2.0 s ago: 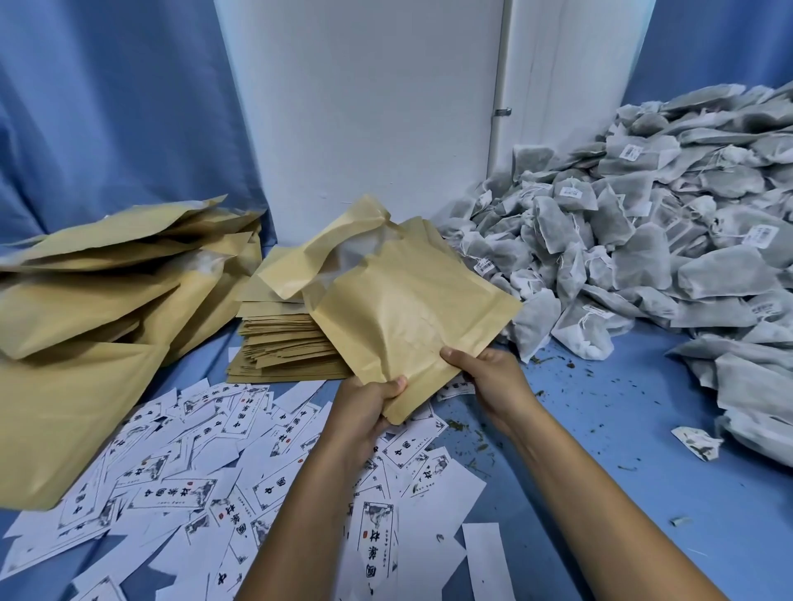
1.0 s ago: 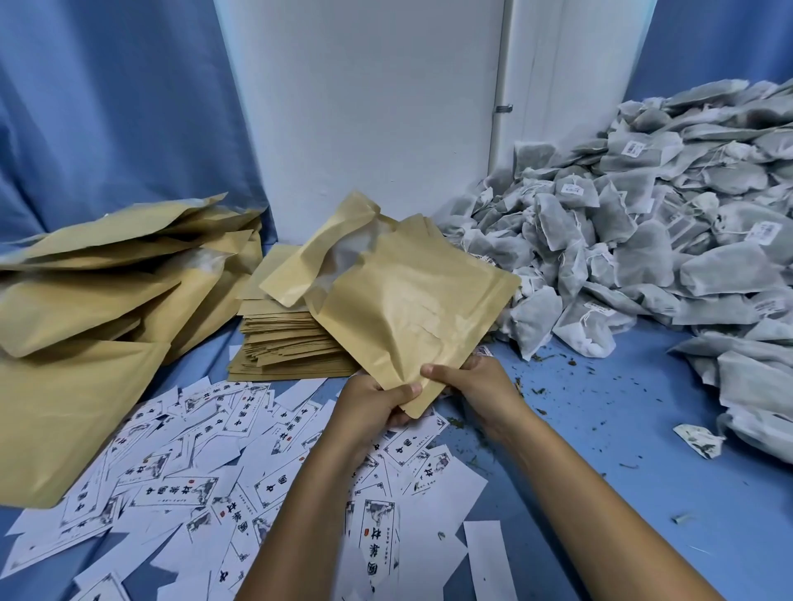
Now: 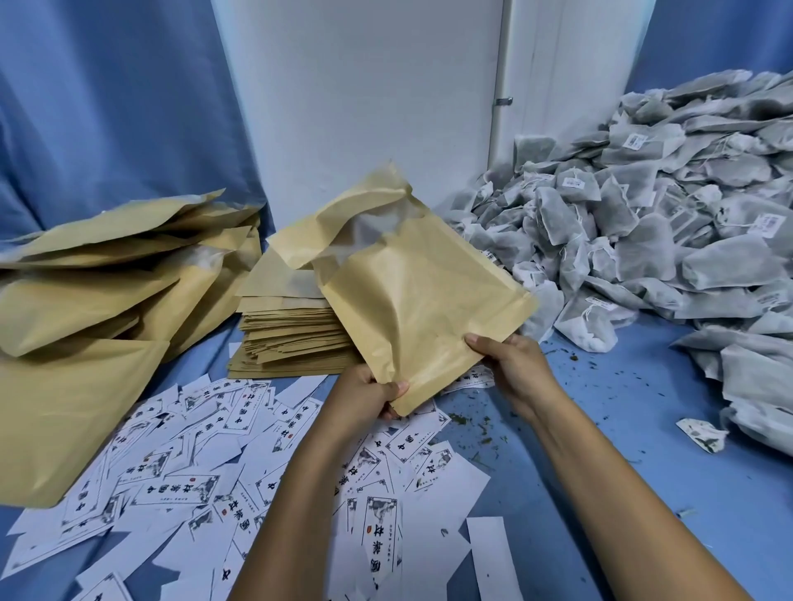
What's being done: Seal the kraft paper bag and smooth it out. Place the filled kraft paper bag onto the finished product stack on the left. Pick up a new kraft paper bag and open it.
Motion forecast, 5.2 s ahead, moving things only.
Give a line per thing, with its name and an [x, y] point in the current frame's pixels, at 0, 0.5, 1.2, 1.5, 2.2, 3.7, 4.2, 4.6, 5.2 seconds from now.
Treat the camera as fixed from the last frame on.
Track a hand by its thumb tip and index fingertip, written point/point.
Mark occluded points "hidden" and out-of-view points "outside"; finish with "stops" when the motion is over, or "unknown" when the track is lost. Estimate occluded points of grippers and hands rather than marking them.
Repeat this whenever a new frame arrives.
kraft paper bag with window: [399, 285] [416, 290] [409, 321] [399, 331] [318, 290] [104, 243] stops
kraft paper bag with window: [279, 280] [279, 280] [279, 280] [279, 280] [279, 280] [314, 354] [371, 407] [404, 398] [402, 404]
left hand: [403, 384]/[401, 389] [412, 384]/[411, 388] [374, 329]/[383, 330] [314, 347]/[329, 337] [266, 302]/[278, 295] [248, 386]/[245, 398] [506, 350]/[473, 369] [487, 345]/[472, 371] [486, 344]/[476, 369]
right hand: [465, 338]/[465, 336] [511, 317]/[515, 316] [483, 343]/[478, 320] [483, 343]/[475, 325] [377, 309]/[368, 289] [438, 326]/[458, 325] [502, 328]/[477, 341] [490, 344]/[476, 339] [490, 362]/[472, 356]

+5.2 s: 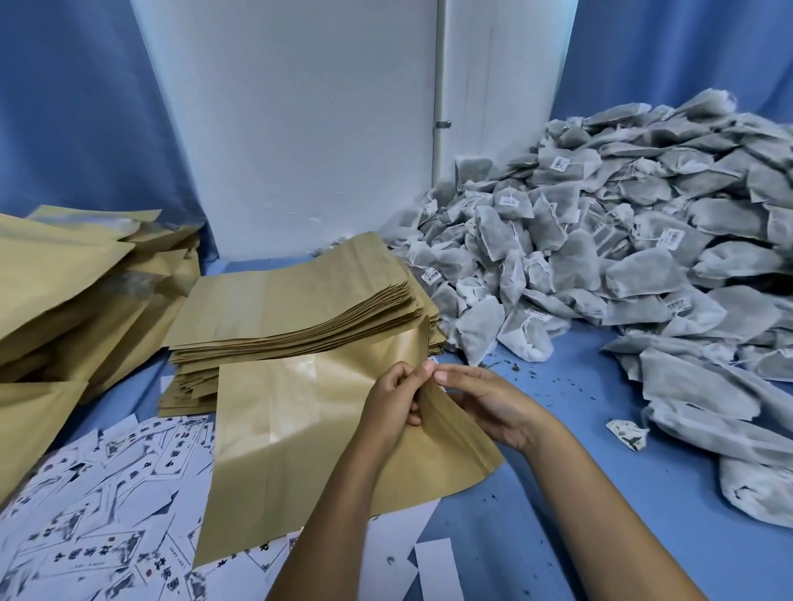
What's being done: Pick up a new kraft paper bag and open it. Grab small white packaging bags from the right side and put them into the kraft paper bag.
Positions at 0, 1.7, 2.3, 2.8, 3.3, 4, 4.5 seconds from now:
kraft paper bag with window: [332, 440] [270, 429] [279, 355] [337, 412] [351, 412] [336, 429] [327, 432]
handful of white sachets: hidden hidden [523, 338] [511, 328] [505, 319] [568, 335] [508, 376]
left hand: [430, 362]/[422, 388] [419, 309]/[391, 341] [511, 298]/[460, 323] [476, 307]/[447, 331] [487, 303]/[449, 338] [463, 296]/[437, 339] [473, 283]/[454, 334]
right hand: [434, 381]/[418, 375] [420, 378]/[432, 383] unknown

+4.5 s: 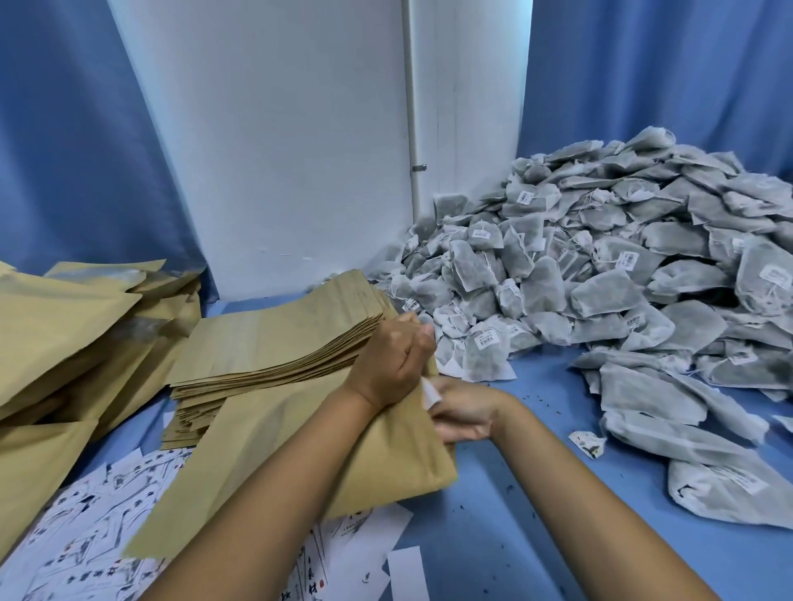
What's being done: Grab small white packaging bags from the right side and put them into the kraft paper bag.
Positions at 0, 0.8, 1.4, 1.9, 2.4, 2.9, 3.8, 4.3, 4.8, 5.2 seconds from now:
kraft paper bag with window: [304, 452] [351, 441] [341, 448] [326, 455] [305, 463] [325, 447] [243, 478] [245, 479] [242, 466] [250, 468]
handful of white sachets: [481, 351] [479, 349] [454, 347] [450, 346] hidden hidden hidden hidden hidden hidden
left hand: [424, 316]/[414, 360] [437, 313]/[420, 351] [427, 320]/[413, 354] [407, 315]/[395, 354] [383, 308]/[374, 348] [421, 306]/[395, 343] [356, 372]/[325, 392] [341, 336]/[326, 378] [335, 326]/[317, 367] [331, 315]/[322, 361]
right hand: [403, 421]/[385, 413] [474, 354]/[505, 330] [442, 367]/[448, 345] [450, 368]/[421, 354] [394, 411]/[386, 414] [389, 347]/[376, 338] [355, 433]/[362, 444] [342, 402]/[351, 408] [314, 388]/[303, 386] [322, 366]/[330, 387]

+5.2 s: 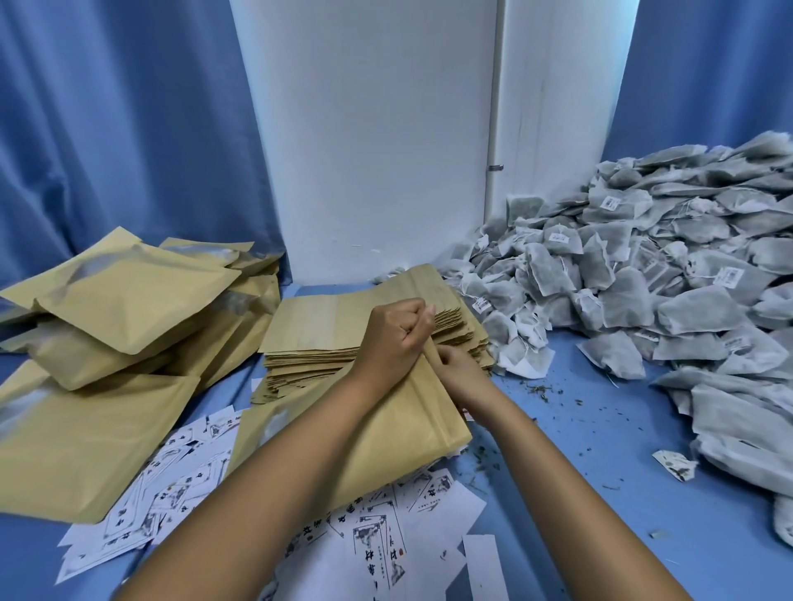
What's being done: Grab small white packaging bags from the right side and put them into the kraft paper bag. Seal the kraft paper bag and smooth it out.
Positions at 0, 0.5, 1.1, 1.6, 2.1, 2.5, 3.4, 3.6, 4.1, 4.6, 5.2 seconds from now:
kraft paper bag with window: [344, 434] [336, 441] [345, 439] [347, 462] [379, 290] [403, 335] [395, 346] stops
left hand: [425, 302]/[413, 344] [448, 314]/[429, 355] [426, 303]/[418, 350] [463, 345]/[440, 382] [386, 345]/[327, 321] [406, 387]/[402, 383] [397, 411]/[389, 400] [392, 412]/[383, 402] [395, 410]/[389, 398] [398, 408]/[390, 396] [403, 404]/[400, 400]
right hand: [407, 350]/[413, 371] [411, 413]/[408, 412] [413, 434]/[415, 437] [429, 362]/[420, 369] [467, 318]/[453, 304] [482, 328]/[483, 334] [464, 365]/[476, 372] [455, 364]/[462, 369] [440, 378]/[452, 385] [428, 381]/[435, 385] [422, 390]/[426, 385]

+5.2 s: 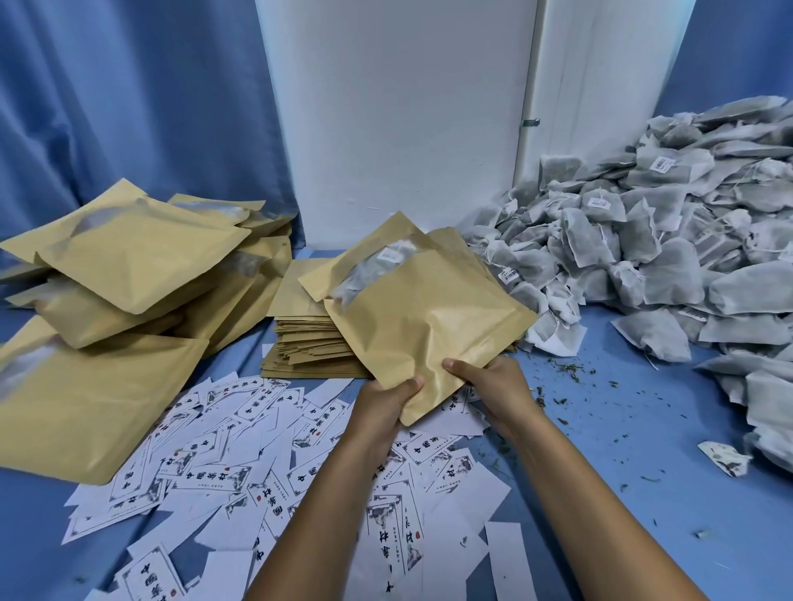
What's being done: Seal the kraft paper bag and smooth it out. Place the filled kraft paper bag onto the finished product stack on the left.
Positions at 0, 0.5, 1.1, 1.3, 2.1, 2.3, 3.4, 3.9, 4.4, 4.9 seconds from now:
left hand: [423, 378]/[419, 374] [419, 386]/[420, 390] [412, 371]/[423, 391] [406, 371]/[416, 381] [405, 371]/[412, 366] [402, 369]/[409, 366] [381, 371]/[388, 368] [390, 372]/[396, 384] [382, 374]/[387, 376] [393, 359]/[384, 361]
right hand: [444, 363]/[448, 359] [435, 364]/[439, 370] [427, 375]/[433, 360] [431, 366]/[431, 359] [418, 381]/[423, 371] [411, 384]/[416, 370] [486, 347]/[489, 349] [480, 346]/[486, 339] [491, 342]/[491, 342] [465, 347]/[474, 340]

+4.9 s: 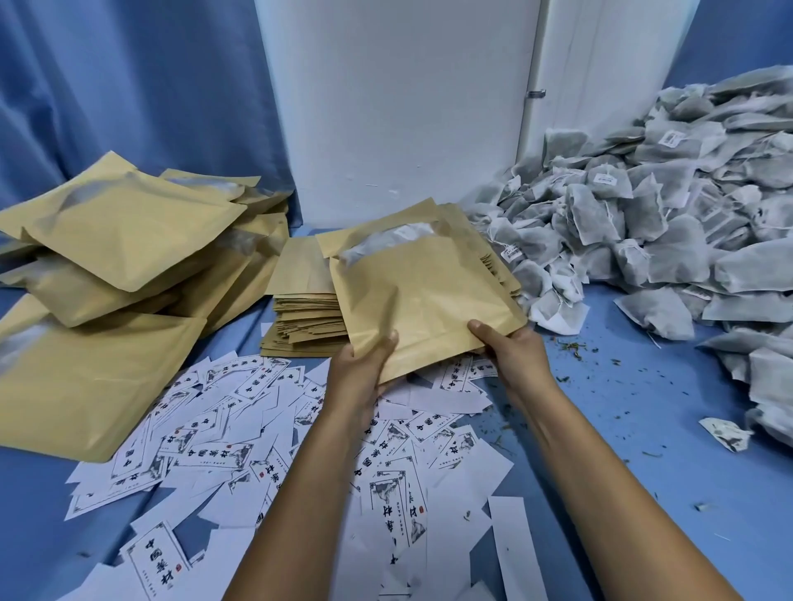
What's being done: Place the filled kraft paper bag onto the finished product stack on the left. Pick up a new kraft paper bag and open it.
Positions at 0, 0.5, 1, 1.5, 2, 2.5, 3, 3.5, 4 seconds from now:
kraft paper bag with window: [419, 290] [431, 289] [313, 232] [159, 198] stops
kraft paper bag with window: [300, 268] [300, 268] [300, 268] [366, 248] [336, 290] [384, 364] [417, 439] [426, 442] [428, 444]
left hand: [395, 337]/[386, 339] [380, 346]/[378, 327] [211, 294]/[212, 257] [85, 213]/[93, 208] [267, 308]/[241, 296] [299, 315]/[276, 267] [525, 346]/[503, 383] stops
right hand: [468, 325]/[478, 318] [469, 327]/[468, 342] [321, 286]/[330, 272] [322, 324]/[337, 296] [292, 356]/[294, 358] [464, 341]/[463, 339] [524, 359]/[500, 351] [519, 356]/[503, 341] [520, 356]/[503, 343]

